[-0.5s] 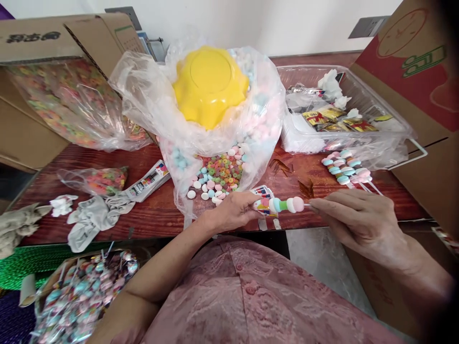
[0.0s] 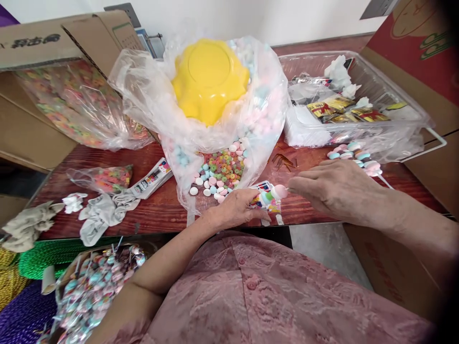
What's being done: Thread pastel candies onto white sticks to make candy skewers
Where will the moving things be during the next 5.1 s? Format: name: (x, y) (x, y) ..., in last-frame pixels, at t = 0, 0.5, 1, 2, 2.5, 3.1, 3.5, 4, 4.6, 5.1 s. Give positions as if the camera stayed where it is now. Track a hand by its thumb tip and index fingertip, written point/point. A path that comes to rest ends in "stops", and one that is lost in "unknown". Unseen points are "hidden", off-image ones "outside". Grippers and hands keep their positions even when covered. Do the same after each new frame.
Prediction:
pastel candy skewer with green candy: (272, 196) (271, 195) (262, 196) (267, 202) (269, 197) (270, 200) (273, 204) (267, 202) (261, 206) (264, 204)
left hand: (271, 216)/(266, 206) (277, 220)/(271, 211) (277, 221)/(271, 208) (272, 228)/(265, 217) (257, 200)/(248, 198) (267, 213)/(261, 207) (271, 215)/(259, 211) (271, 213)/(255, 206) (272, 223)/(261, 215) (271, 227)/(259, 216)
right hand: (298, 189)/(303, 196) (307, 181)/(305, 192) (286, 184)/(290, 191) (292, 195)/(295, 204) (300, 190)/(296, 199) (310, 190)/(295, 198) (328, 199)/(300, 209) (293, 192)/(298, 205) (283, 192)/(288, 201) (284, 192)/(289, 199)

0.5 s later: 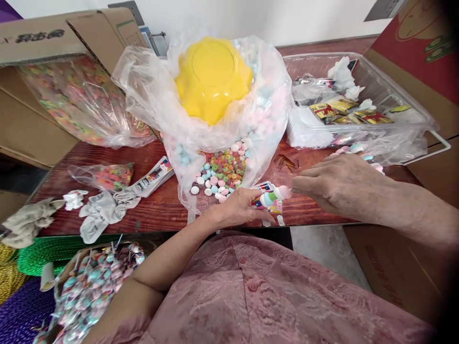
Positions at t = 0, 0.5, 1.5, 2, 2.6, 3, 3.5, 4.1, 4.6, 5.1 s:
pastel candy skewer with green candy: (273, 196) (264, 197) (269, 203) (271, 197) (272, 201) (275, 205) (269, 203) (263, 206) (266, 205) (261, 209)
clear printed candy wrapper: (261, 201) (266, 203) (257, 205) (256, 199) (255, 200) (255, 202) (256, 203) (260, 207) (262, 207) (259, 211)
left hand: (279, 221)/(272, 212) (279, 222)/(273, 209) (274, 229)/(267, 217) (258, 200)/(249, 199) (269, 214)/(263, 208) (273, 216)/(260, 212) (272, 214)/(257, 206) (273, 224)/(263, 216) (272, 227)/(261, 217) (277, 227)/(267, 222)
right hand: (310, 182)/(308, 193) (288, 185)/(293, 192) (294, 196)/(297, 205) (303, 191)/(298, 200) (313, 192)/(297, 199) (331, 201)/(303, 210) (295, 193)/(301, 206) (286, 193)/(290, 202) (287, 193)/(292, 200) (280, 203)/(284, 211)

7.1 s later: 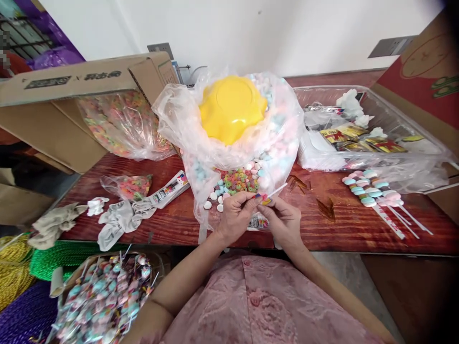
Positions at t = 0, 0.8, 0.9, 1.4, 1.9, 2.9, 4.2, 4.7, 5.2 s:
pastel candy skewer with green candy: (257, 203) (239, 239) (239, 249) (254, 239) (257, 238) (254, 222) (255, 225) (258, 225) (261, 230)
clear printed candy wrapper: (260, 202) (238, 240) (238, 250) (253, 241) (257, 238) (254, 222) (256, 225) (259, 225) (262, 229)
gold twist tie: hidden hidden hidden hidden hidden (258, 207) (258, 217) (260, 216) (266, 224)
left hand: (261, 198)/(258, 205) (264, 223)/(253, 233) (268, 232)/(257, 243) (276, 226)/(266, 235) (279, 219)/(271, 228) (267, 211)/(266, 219) (265, 221)/(263, 230) (262, 220)/(260, 233) (263, 227)/(263, 235)
right hand: (261, 204)/(260, 206) (265, 225)/(247, 217) (270, 232)/(257, 226) (285, 229)/(274, 219) (313, 188)/(311, 189) (269, 214)/(258, 210) (265, 224)/(264, 229) (267, 225)/(263, 227) (267, 232)/(271, 236)

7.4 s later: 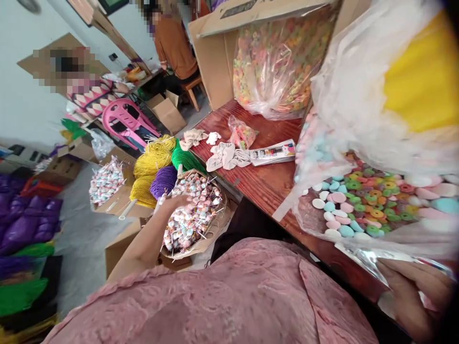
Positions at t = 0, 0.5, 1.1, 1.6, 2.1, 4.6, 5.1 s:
left hand: (202, 197)/(199, 195) (329, 241)/(338, 246) (403, 270)/(399, 271) (390, 270)/(387, 273) (401, 274)/(390, 277) (394, 270)/(384, 278) (389, 269)/(383, 278)

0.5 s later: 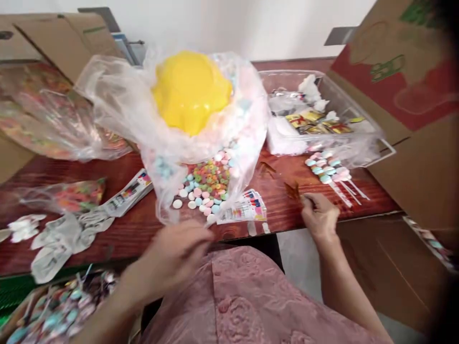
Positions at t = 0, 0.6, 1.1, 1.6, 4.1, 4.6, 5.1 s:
pink, white and blue candy skewer: hidden (340, 172) (320, 190) (303, 202) hidden (338, 157) (288, 202)
left hand: (193, 240)/(202, 235) (241, 209)/(243, 209) (239, 214)/(241, 215) stops
right hand: (301, 197)/(297, 198) (337, 183)/(336, 186) (349, 201)/(346, 202) (333, 209)/(330, 215) unknown

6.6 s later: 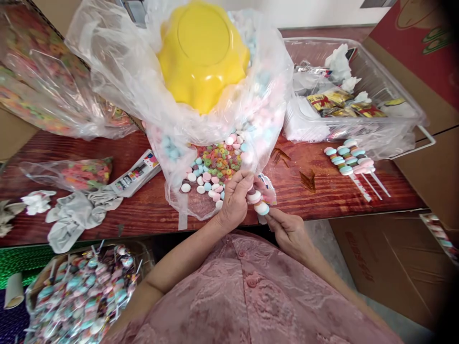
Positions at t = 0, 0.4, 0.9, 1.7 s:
pink, white and blue candy skewer: (256, 199) (257, 209) (290, 194) (297, 208)
left hand: (252, 174)/(255, 182) (262, 184)/(264, 192) (266, 192)/(259, 168) (244, 198)/(248, 203)
right hand: (269, 216)/(260, 220) (261, 226)/(254, 231) (296, 214)/(290, 214) (317, 226)/(310, 221)

